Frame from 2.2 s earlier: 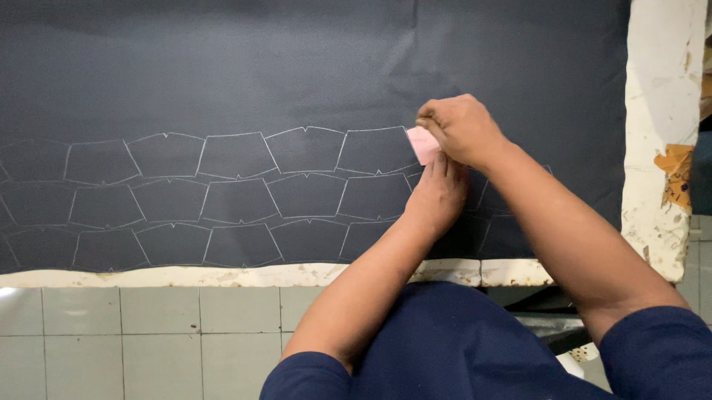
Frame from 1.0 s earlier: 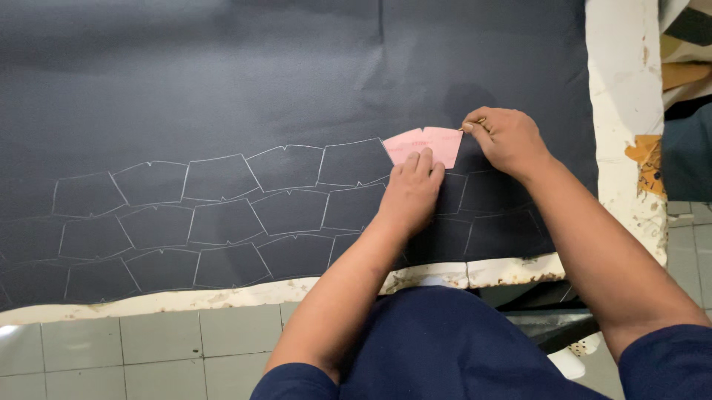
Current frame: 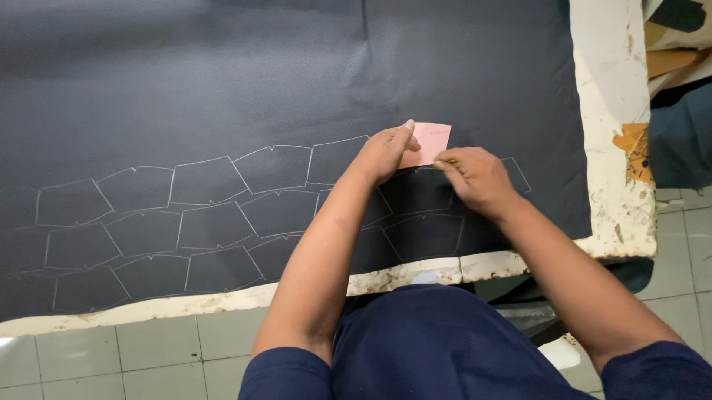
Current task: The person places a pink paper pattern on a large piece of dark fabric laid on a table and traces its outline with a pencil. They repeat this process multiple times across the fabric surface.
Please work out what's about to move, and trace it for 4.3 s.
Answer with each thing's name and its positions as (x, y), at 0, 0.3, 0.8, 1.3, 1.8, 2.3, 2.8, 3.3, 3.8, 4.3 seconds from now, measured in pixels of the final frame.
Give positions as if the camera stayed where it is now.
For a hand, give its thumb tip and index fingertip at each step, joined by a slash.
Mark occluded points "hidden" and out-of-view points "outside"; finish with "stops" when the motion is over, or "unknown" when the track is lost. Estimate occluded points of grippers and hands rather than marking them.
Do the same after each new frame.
pink paper pattern: (418, 144) (418, 144) (411, 144) (500, 129) (483, 134) (489, 135) (490, 136) (492, 136) stops
thin yellow pencil: (447, 163) (411, 169) (451, 127) (568, 126) (538, 127) (541, 136) (538, 140) stops
left hand: (409, 123)/(416, 146) (406, 124)/(416, 145) (405, 175)/(415, 155) (420, 176)/(419, 163) (443, 165)/(442, 154) stops
right hand: (439, 165)/(438, 160) (409, 173)/(402, 170) (434, 154)/(452, 125) (534, 141)/(539, 135) (510, 137)/(517, 129) (515, 145)/(521, 134) (514, 146)/(517, 138) stops

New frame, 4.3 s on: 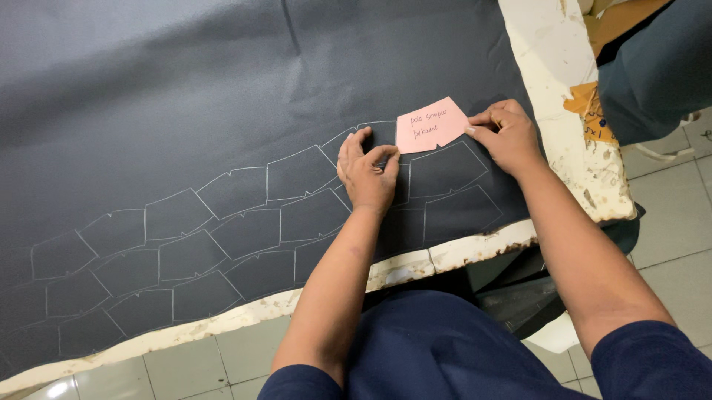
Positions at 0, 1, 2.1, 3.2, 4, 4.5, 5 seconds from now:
pink paper pattern: (431, 126) (418, 118) (418, 118) (418, 118) (418, 118) (418, 118) (428, 134)
thin yellow pencil: (493, 121) (407, 122) (457, 86) (461, 137) (455, 143) (426, 156) (489, 163)
left hand: (397, 158)/(396, 155) (443, 164)/(434, 139) (437, 160)/(443, 130) (413, 155)/(430, 140) (426, 133)/(426, 133) (426, 114)/(425, 126) (416, 158)/(402, 121)
right hand: (469, 130)/(472, 121) (403, 118)/(402, 120) (444, 89)/(448, 90) (452, 140)/(452, 140) (446, 145)/(446, 143) (415, 155)/(415, 153) (479, 167)/(480, 151)

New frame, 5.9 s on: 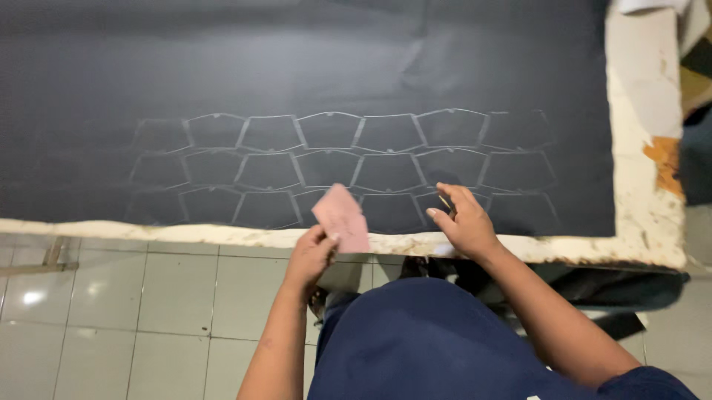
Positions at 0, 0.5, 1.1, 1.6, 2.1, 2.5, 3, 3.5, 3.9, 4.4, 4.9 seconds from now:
pink paper pattern: (343, 220) (215, 229) (169, 144) (50, 127) (42, 103) (24, 103) (15, 101) outside outside stops
thin yellow pencil: (445, 202) (338, 165) (222, 124) (160, 110) (105, 98) (93, 91) (89, 94) stops
left hand: (336, 237)/(337, 238) (171, 287)/(187, 268) outside outside (12, 141)/(9, 135) (29, 124)/(23, 111) (30, 125)/(26, 111) (40, 128)/(30, 98) (37, 127)/(28, 99) stops
right hand: (431, 213)/(437, 188) (303, 192)/(302, 191) (209, 132)/(215, 131) (100, 120)/(110, 121) (93, 100)/(105, 97) (81, 101)/(92, 99) (75, 101)/(88, 101) (72, 101)/(84, 101) (75, 102)/(88, 101) stops

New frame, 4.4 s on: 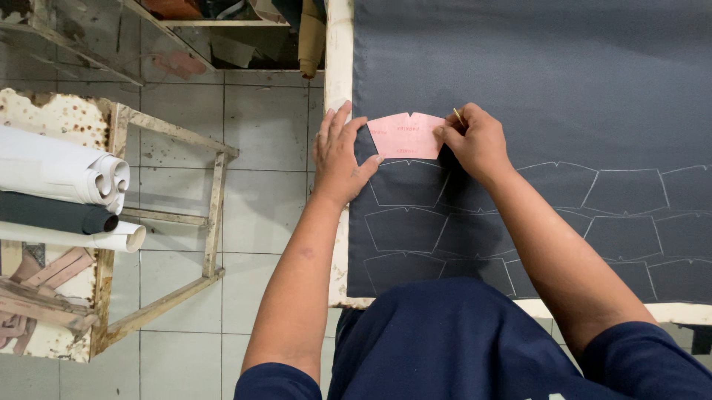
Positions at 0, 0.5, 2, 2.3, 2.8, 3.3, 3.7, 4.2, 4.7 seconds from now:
thin yellow pencil: (458, 116) (457, 116) (378, 132) (387, 128) (402, 121) (419, 113) (424, 106) (457, 116) (460, 129)
left hand: (380, 161)/(365, 122) (379, 161)/(371, 128) (431, 170)/(428, 141) (428, 174)/(428, 146) (425, 170)/(427, 149) (427, 169)/(429, 148) (426, 170)/(428, 148) (421, 171)/(430, 150) (424, 133)/(418, 138)
right hand: (438, 126)/(451, 124) (437, 127)/(452, 126) (372, 138)/(381, 136) (371, 115)/(373, 114) (397, 107)/(402, 107) (416, 112)/(421, 113) (422, 106)/(424, 104) (454, 113)/(456, 112) (459, 133)/(461, 128)

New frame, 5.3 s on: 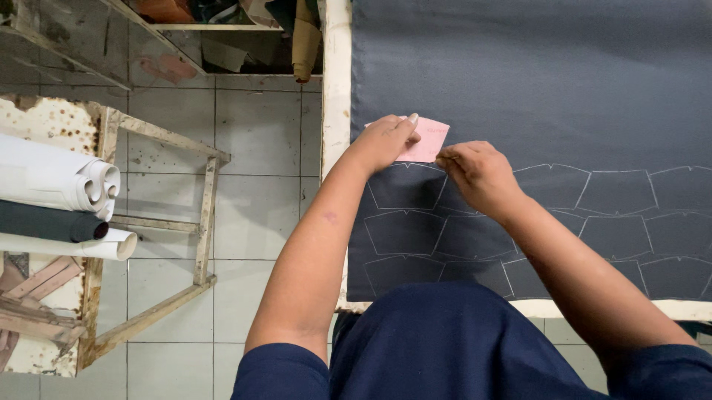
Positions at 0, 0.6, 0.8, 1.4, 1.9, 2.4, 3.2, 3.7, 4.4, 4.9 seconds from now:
pink paper pattern: (416, 139) (416, 139) (407, 138) (519, 128) (518, 147) (523, 152) (519, 150) (518, 150) (516, 149) (521, 146)
thin yellow pencil: (445, 159) (492, 154) (508, 152) (556, 147) (538, 141) (530, 146) (522, 153) (521, 155) (518, 158) (480, 151)
left hand: (414, 114)/(415, 138) (407, 130)/(411, 139) (409, 171)/(412, 149) (409, 171)/(404, 133) (435, 160)/(429, 143) (436, 156)/(431, 152) (433, 156)/(430, 154) (432, 155)/(430, 155) (430, 157)/(433, 155) (491, 190)/(490, 156)
right hand: (441, 163)/(442, 155) (417, 150)/(414, 145) (436, 147)/(448, 120) (527, 144)/(535, 144) (514, 148)/(518, 139) (507, 146)/(509, 145) (509, 160)/(506, 145) (508, 161)/(506, 147) (507, 162)/(505, 147) (508, 124)/(505, 122)

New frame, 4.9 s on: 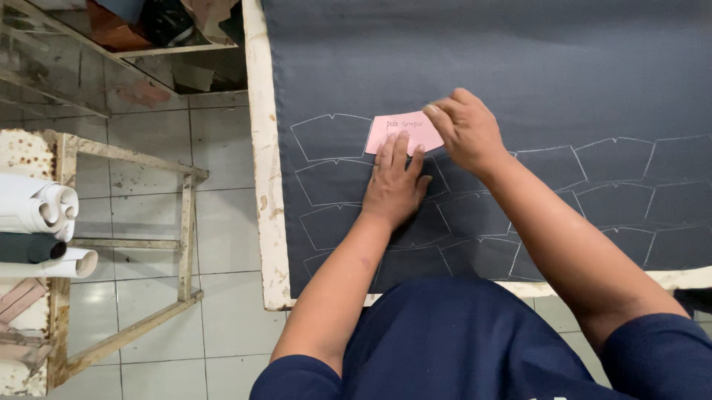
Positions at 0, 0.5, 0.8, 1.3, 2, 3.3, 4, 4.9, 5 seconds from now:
pink paper pattern: (403, 132) (403, 132) (403, 132) (403, 132) (403, 132) (403, 132) (403, 132) (582, 186) (590, 190)
thin yellow pencil: (412, 142) (370, 138) (379, 111) (425, 105) (460, 137) (421, 153) hidden hidden hidden
left hand: (428, 179)/(421, 146) (430, 180)/(417, 144) (431, 179)/(421, 144) (429, 179)/(421, 145) (419, 123)/(410, 137) (407, 102)/(406, 136) (401, 127)/(404, 133) (398, 155)/(389, 120) (393, 153)/(384, 119)
right hand: (428, 114)/(429, 112) (366, 127)/(372, 126) (374, 104)/(381, 102) (423, 99)/(428, 97) (454, 136)/(459, 134) (412, 156)/(416, 152) (428, 127)/(427, 122) (542, 190)/(546, 175) (537, 189)/(544, 175)

